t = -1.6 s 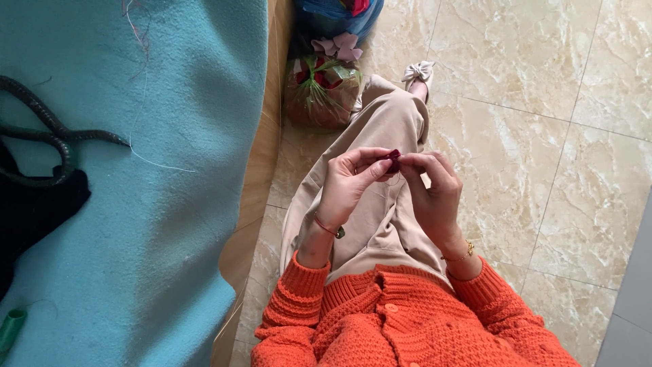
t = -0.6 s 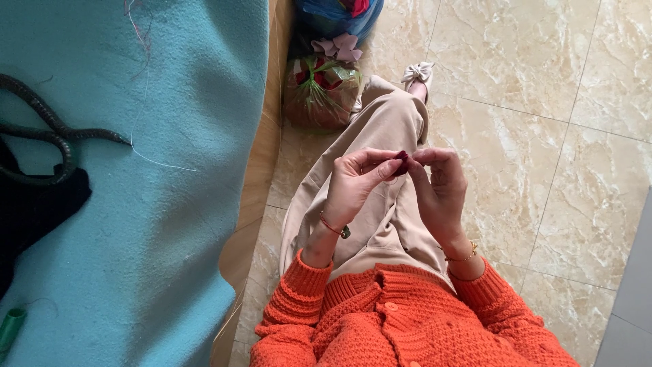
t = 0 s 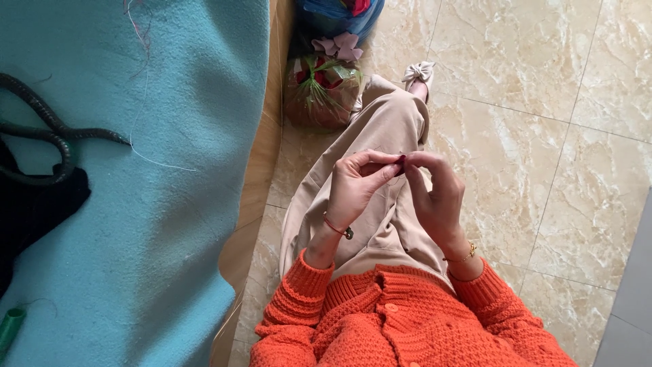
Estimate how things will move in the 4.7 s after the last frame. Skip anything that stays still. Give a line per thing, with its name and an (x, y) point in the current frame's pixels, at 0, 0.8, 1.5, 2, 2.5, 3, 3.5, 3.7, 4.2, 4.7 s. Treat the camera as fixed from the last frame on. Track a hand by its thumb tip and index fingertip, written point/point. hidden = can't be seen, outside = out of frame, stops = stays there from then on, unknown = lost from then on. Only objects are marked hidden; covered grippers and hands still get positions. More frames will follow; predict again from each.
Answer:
small burgundy fabric flower: (401, 163) (380, 171) (339, 136) (364, 145) (371, 147) (330, 136) (349, 139) (370, 145) (379, 142) (380, 151)
sewing needle with thread: hidden hidden (558, 165) hidden hidden hidden hidden hidden (387, 177) (389, 158)
left hand: (401, 168)/(399, 157) (396, 170)/(398, 165) (336, 142)/(332, 132) (367, 147)/(358, 135) (373, 151)/(365, 140) (335, 138)/(326, 129) (354, 143)/(336, 125) (374, 150)/(355, 129) (379, 151)/(365, 126) (382, 152)/(384, 139)
right hand: (405, 163)/(406, 156) (398, 167)/(392, 167) (612, 159)/(601, 168) (368, 159)/(377, 148) (385, 159)/(389, 165) (471, 212)/(464, 214) (400, 182)/(394, 178) (391, 160)/(395, 161) (391, 158)/(407, 135) (392, 157)/(385, 149)

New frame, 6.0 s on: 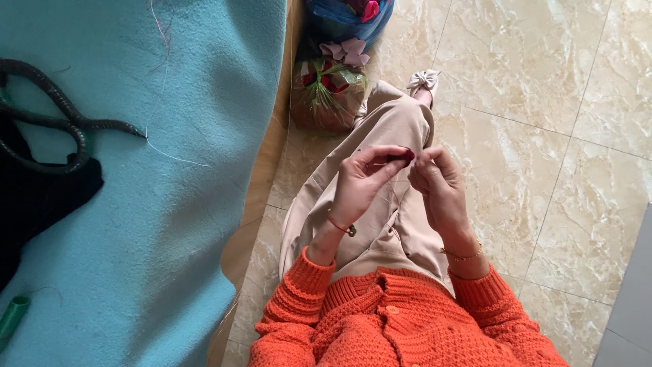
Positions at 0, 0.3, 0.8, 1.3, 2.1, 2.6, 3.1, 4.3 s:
small burgundy fabric flower: (403, 157) (400, 159) (399, 195) (397, 169) (396, 171) (397, 169) (396, 162) (391, 159)
sewing needle with thread: (416, 158) (412, 159) hidden hidden (411, 158) (412, 159) (409, 171) (401, 168)
left hand: (404, 164)/(406, 150) (405, 167)/(406, 149) (407, 206)/(408, 173) (401, 181)/(390, 153) (399, 181)/(385, 147) (401, 181)/(388, 147) (398, 171)/(389, 145) (400, 165)/(396, 140)
right hand: (421, 161)/(420, 165) (419, 163)/(415, 158) (403, 171)/(394, 177) (424, 158)/(415, 147) (397, 184)/(400, 171) (401, 181)/(414, 176) (413, 168)/(409, 166) (409, 170)/(402, 161)

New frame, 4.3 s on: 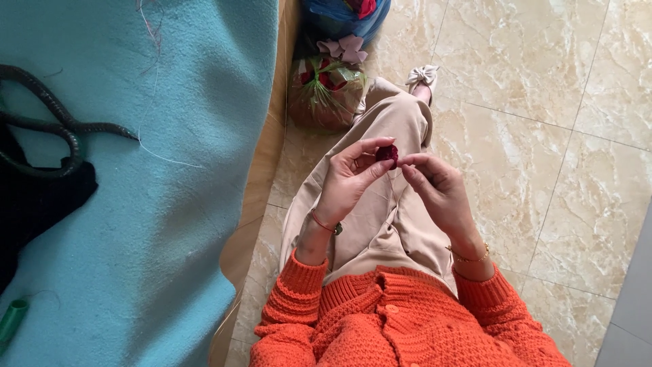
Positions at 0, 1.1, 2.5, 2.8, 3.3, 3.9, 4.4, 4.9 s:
small burgundy fabric flower: (387, 156) (391, 154) (397, 163) (400, 165) (402, 166) (405, 159) (396, 155) (399, 157)
left hand: (396, 163)/(392, 137) (397, 165)/(396, 139) (395, 169)/(398, 153) (395, 168)/(399, 157) (398, 171)/(401, 161) (405, 171)/(403, 149) (397, 162)/(392, 132) (405, 168)/(398, 142)
right hand: (406, 167)/(399, 159) (403, 169)/(396, 159) (408, 171)/(395, 171) (413, 171)/(401, 170) (410, 172)/(398, 175) (419, 169)/(407, 175) (409, 163)/(408, 145) (403, 160)/(402, 148)

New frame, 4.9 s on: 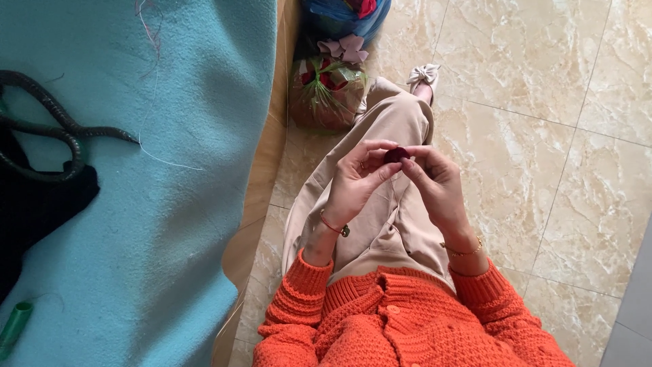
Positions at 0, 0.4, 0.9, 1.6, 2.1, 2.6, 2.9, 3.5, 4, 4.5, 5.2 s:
small burgundy fabric flower: (396, 156) (374, 145) (348, 132) (364, 137) (362, 135) (363, 135) (365, 136) (367, 136) (369, 132) (373, 137) (381, 142)
sewing needle with thread: (393, 164) (394, 155) (414, 145) (398, 178) (398, 184) (396, 186) (392, 193) (397, 196) (401, 199) (403, 199) (395, 153)
left hand: (402, 167)/(396, 141) (377, 150)/(371, 127) (351, 136)/(337, 114) (364, 143)/(354, 124) (366, 142)/(357, 130) (373, 146)/(360, 130) (374, 148)/(361, 131) (377, 147)/(362, 131) (378, 143)/(364, 127) (381, 147)/(369, 130) (387, 153)/(379, 130)
right hand: (401, 159)/(400, 147) (401, 156)/(399, 150) (413, 146)/(416, 131) (394, 190)/(390, 186) (398, 193)/(397, 187) (394, 196)/(395, 191) (387, 206)/(390, 203) (407, 185)/(404, 187) (403, 204)/(404, 206) (410, 202)/(405, 201) (398, 159)/(400, 155)

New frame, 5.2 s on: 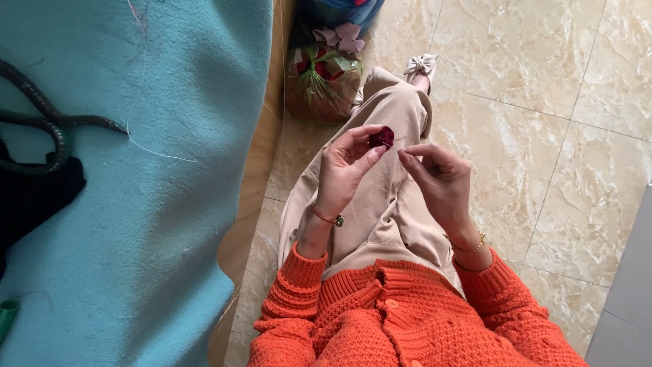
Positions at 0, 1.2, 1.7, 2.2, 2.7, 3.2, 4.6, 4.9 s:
small burgundy fabric flower: (381, 138) (392, 144) (388, 143) (392, 143) (396, 146) (393, 142) (398, 154) (403, 160)
sewing needle with thread: (395, 149) (401, 154) (400, 156) (400, 156) (400, 157) (402, 157) (402, 166) (412, 172)
left hand: (387, 148)/(380, 125) (390, 149)/(386, 131) (388, 146)/(381, 126) (393, 152)/(386, 134) (394, 153)/(388, 135) (394, 153)/(386, 134) (394, 159)/(393, 146) (400, 165)/(400, 152)
right hand: (398, 155)/(400, 150) (398, 158)/(401, 157) (398, 163)/(402, 162) (398, 162)/(402, 164) (398, 160)/(401, 161) (400, 163)/(403, 165) (400, 166)/(409, 151) (413, 152)/(401, 139)

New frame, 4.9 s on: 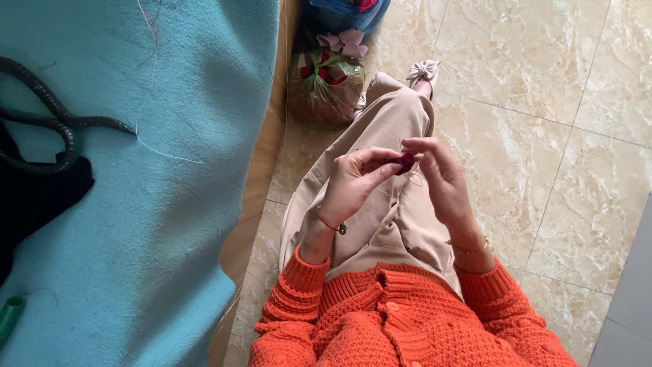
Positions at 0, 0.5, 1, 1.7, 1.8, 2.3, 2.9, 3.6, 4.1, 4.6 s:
small burgundy fabric flower: (404, 162) (408, 175) (400, 167) (403, 168) (402, 168) (394, 174) (394, 173) (393, 177) (397, 179) (400, 182)
sewing needle with thread: (414, 173) (421, 127) (408, 167) (404, 153) (403, 153) (447, 144) (409, 153) (403, 153) (402, 155) (403, 147)
left hand: (402, 166)/(402, 154) (403, 177)/(407, 168) (398, 172)/(400, 160) (399, 164)/(401, 151) (399, 165)/(399, 152) (391, 175)/(395, 165) (393, 171)/(393, 161) (392, 175)/(395, 166) (395, 176)/(396, 167) (398, 181)/(398, 172)
right hand: (415, 154)/(402, 141) (459, 108)/(450, 111) (443, 138)/(425, 124) (401, 148)/(405, 150) (401, 148)/(405, 150) (525, 101)/(517, 106) (439, 134)/(431, 144) (404, 161)/(404, 153) (398, 162)/(430, 163) (403, 145)/(443, 170)

